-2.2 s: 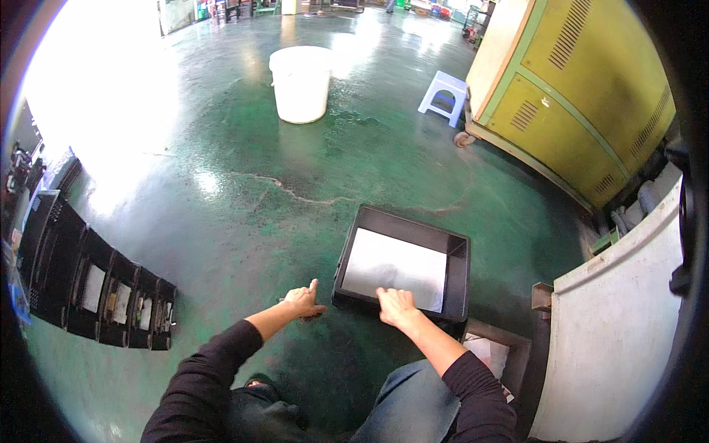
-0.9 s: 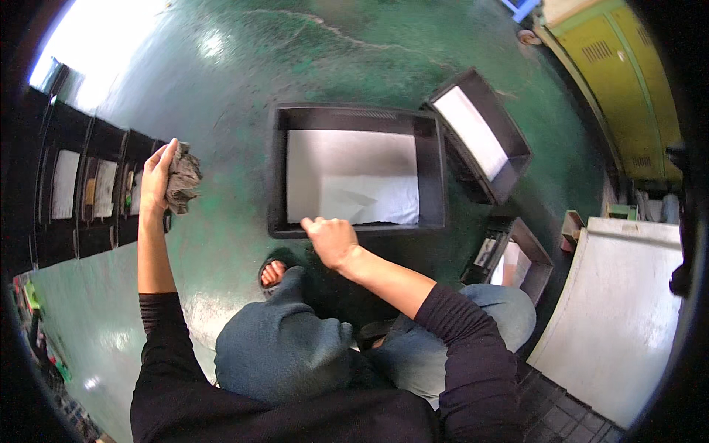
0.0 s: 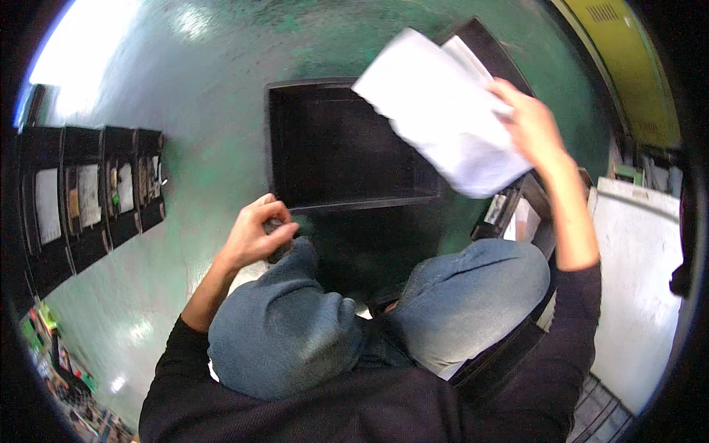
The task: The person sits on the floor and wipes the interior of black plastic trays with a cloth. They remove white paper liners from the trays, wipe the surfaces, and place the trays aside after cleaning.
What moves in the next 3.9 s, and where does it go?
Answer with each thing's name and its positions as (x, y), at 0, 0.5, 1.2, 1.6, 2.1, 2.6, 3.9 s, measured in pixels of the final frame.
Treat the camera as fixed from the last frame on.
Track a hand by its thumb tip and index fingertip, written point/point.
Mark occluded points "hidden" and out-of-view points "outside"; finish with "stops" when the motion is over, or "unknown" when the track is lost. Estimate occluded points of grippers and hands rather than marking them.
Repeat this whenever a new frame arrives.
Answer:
black plastic tray: (349, 146) (368, 131) (365, 152) (412, 110) (368, 140) (373, 125) (371, 143)
black plastic tray: (487, 66) (487, 66) (487, 66) (487, 66) (486, 86) (474, 85) (474, 85)
white paper liner: (443, 113) (527, 243) (523, 234) (520, 228) stops
white paper liner: (468, 58) (468, 58) (468, 58) (468, 58) (478, 77) (472, 80) (472, 80)
gray wiping cloth: (277, 238) (244, 156) (261, 136) (273, 123) (289, 164) (367, 160) (407, 110)
left hand: (293, 225)/(286, 222) (318, 191)/(314, 178) (289, 159)/(299, 150) (358, 162)/(343, 156) (324, 197)/(330, 191) (404, 103)/(411, 100) (296, 113)/(289, 94)
right hand: (512, 120)/(489, 90) (516, 264)/(530, 247) (433, 116)/(411, 133) (496, 123)/(485, 130) (486, 97)/(488, 104) (399, 159)/(398, 154) (439, 117)/(443, 101)

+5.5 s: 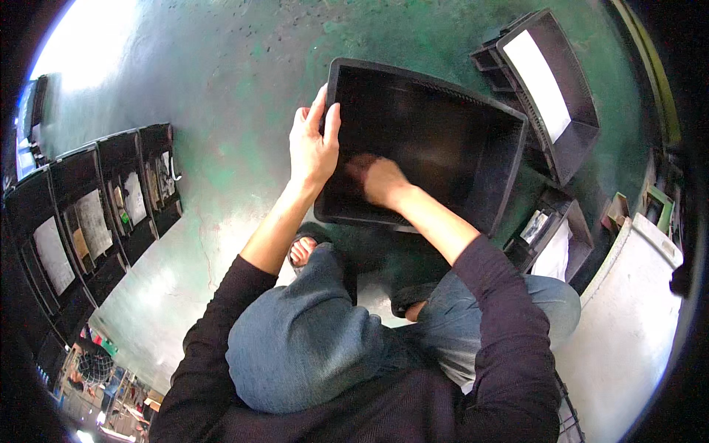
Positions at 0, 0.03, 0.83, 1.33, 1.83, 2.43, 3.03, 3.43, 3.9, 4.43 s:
black plastic tray: (419, 147) (420, 148) (423, 142) (421, 147) (422, 147) (420, 155) (422, 160) (414, 162) (457, 194) (457, 194)
white paper liner: (553, 253) (553, 253) (553, 253) (553, 253) (553, 253) (553, 253) (553, 253) (553, 253) (553, 253) (537, 261)
gray wiping cloth: (357, 172) (372, 167) (387, 167) (336, 60) (496, 147) (381, 192) (437, 209) (448, 198) (327, 228) (306, 214)
left hand: (338, 108)/(328, 86) (339, 108)/(328, 85) (328, 95)/(330, 80) (330, 97)/(341, 91) (324, 98)/(332, 88) (334, 95)/(335, 87) (353, 112)/(341, 84) (344, 114)/(327, 85) (373, 147)/(398, 172) (327, 139)/(348, 158)
right hand: (370, 180)/(366, 169) (377, 175)/(374, 163) (391, 171)/(390, 161) (341, 46)/(349, 43) (498, 150)/(503, 150) (401, 190)/(401, 186) (459, 213)/(459, 208) (450, 220)/(451, 217) (575, 277)/(589, 255) (533, 272)/(534, 269)

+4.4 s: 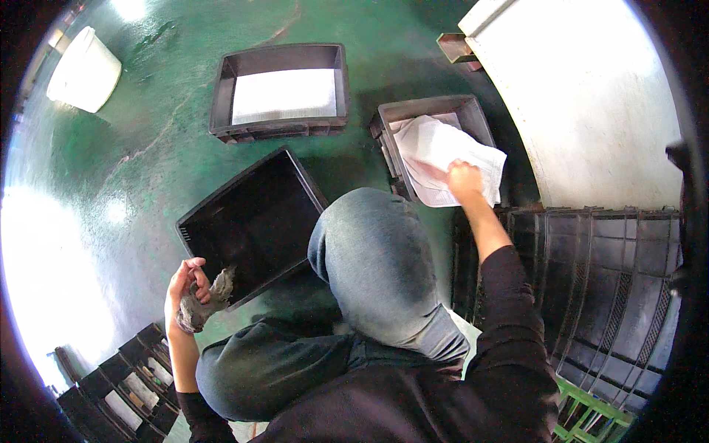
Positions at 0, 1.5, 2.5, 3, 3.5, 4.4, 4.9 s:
white paper liner: (449, 161) (275, 212) hidden hidden hidden hidden hidden
white paper liner: (284, 95) (284, 95) (284, 95) (284, 95) (284, 95) (307, 148) (455, 117)
gray wiping cloth: (205, 301) (209, 355) (172, 427) (179, 432) (241, 417) (284, 310) (274, 222)
left hand: (180, 261)/(198, 260) (187, 323)/(201, 316) (127, 415)/outside (124, 426)/outside (207, 412)/(188, 427) (275, 243)/(249, 207) (288, 166)/(277, 149)
right hand: (452, 172)/(454, 168) (289, 199)/(278, 164) unknown

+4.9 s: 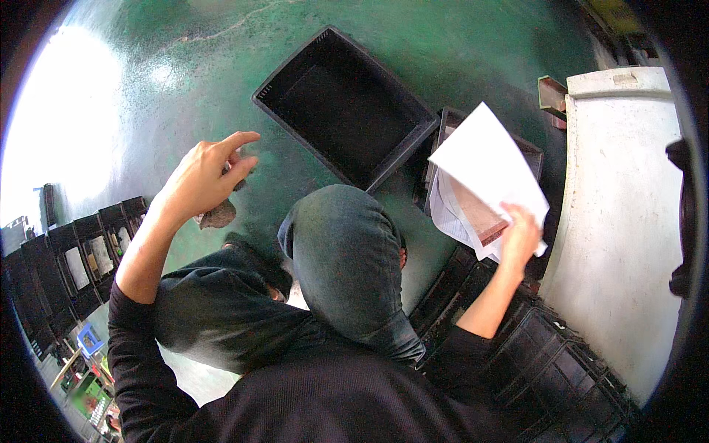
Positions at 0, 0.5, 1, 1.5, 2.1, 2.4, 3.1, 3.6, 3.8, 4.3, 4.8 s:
black plastic tray: (346, 109) (343, 108) (286, 108) (282, 132) (320, 78) (317, 93) (317, 77) (274, 102) (282, 94) (214, 145) (248, 158)
white paper liner: (490, 172) (466, 194) stops
gray wiping cloth: (219, 208) (187, 217) (169, 223) (162, 202) (103, 189) (104, 190) (116, 214) (72, 189) (104, 202) (149, 224) (198, 234)
white sticker label: hidden hidden hidden hidden (247, 70) (244, 102) (264, 74) (232, 98) (221, 108) (207, 161) (253, 147)
left hand: (252, 163)/(256, 137) (220, 188)/(211, 156) (174, 210)/(161, 203) (138, 199)/(137, 203) (80, 161)/(83, 161) (69, 176)/(75, 175) (96, 181)/(99, 166) (50, 178)/(48, 158) (66, 155)/(76, 138) (159, 166)/(177, 186) (216, 167)/(214, 190)
right hand: (511, 224)/(506, 205) (316, 175)/(325, 150) (351, 90)/(341, 101) (348, 122)/(331, 138) (408, 79)/(404, 80) (389, 67)/(406, 78) (399, 50)/(397, 61) (306, 97)/(318, 87) (356, 48)/(363, 66) outside/(328, 7) (238, 187)/(254, 179)

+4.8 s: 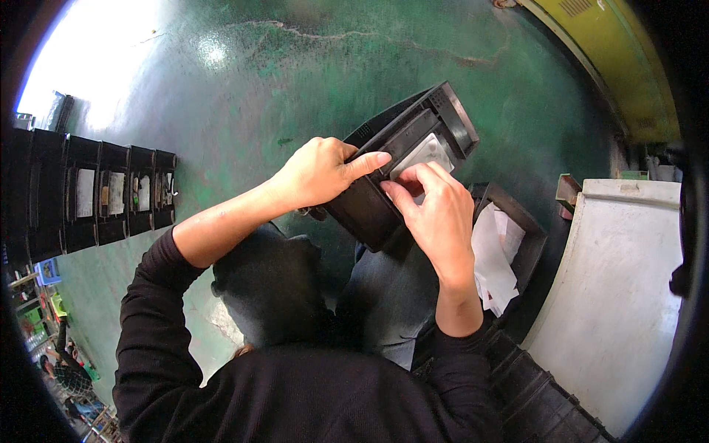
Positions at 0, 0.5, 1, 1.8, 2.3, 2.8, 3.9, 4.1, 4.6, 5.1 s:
black plastic tray: (397, 164) (398, 171) (401, 173) (396, 177) (393, 171) (394, 170) (351, 138) (348, 140) (348, 140) (353, 131)
gray wiping cloth: (314, 212) hidden hidden hidden hidden hidden (320, 133) (290, 166) (338, 140) (335, 122)
white sticker label: (424, 158) (421, 165) (420, 176) (417, 180) (437, 182) (418, 169) (506, 255) (501, 256) (505, 245) hidden
left hand: (385, 158)/(343, 177) (380, 173)/(336, 185) (377, 173)/(336, 185) (395, 156)/(390, 118) (393, 155)/(385, 120) (397, 152)/(384, 115) (304, 197)/(334, 185) (318, 152)/(341, 127) (295, 160)/(273, 128) (296, 136)/(266, 119)
right hand: (393, 185)/(408, 184) (395, 196)/(405, 196) (410, 187)/(427, 192) (420, 207)/(433, 217) (449, 186)/(457, 178) (433, 188)/(434, 179) (510, 255)/(508, 251) (503, 254)/(505, 251) (506, 241)/(525, 234) (354, 145)/(355, 129)

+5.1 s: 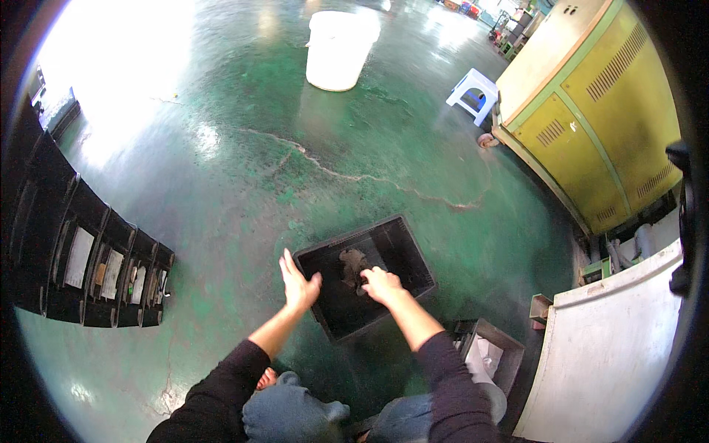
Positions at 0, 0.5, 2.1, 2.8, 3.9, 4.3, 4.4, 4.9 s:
black plastic tray: (363, 277) (362, 303) stops
gray wiping cloth: (353, 269) (356, 287) (383, 298) (343, 312) (314, 324) (320, 319) (314, 315) (309, 241)
left hand: (311, 275)/(284, 251) (315, 277)/(301, 257) (311, 274)/(302, 266) (311, 272)/(303, 263) (310, 271)/(304, 264) (302, 264)/(305, 266) (298, 264)/(308, 265) (312, 271)/(307, 269)
right hand: (363, 289)/(364, 274) (391, 273)/(393, 269) (381, 296)/(382, 298) (356, 321)/(353, 315) (312, 323)/(309, 312) (321, 325)/(317, 311) (320, 328)/(320, 317) (324, 239)/(327, 232)

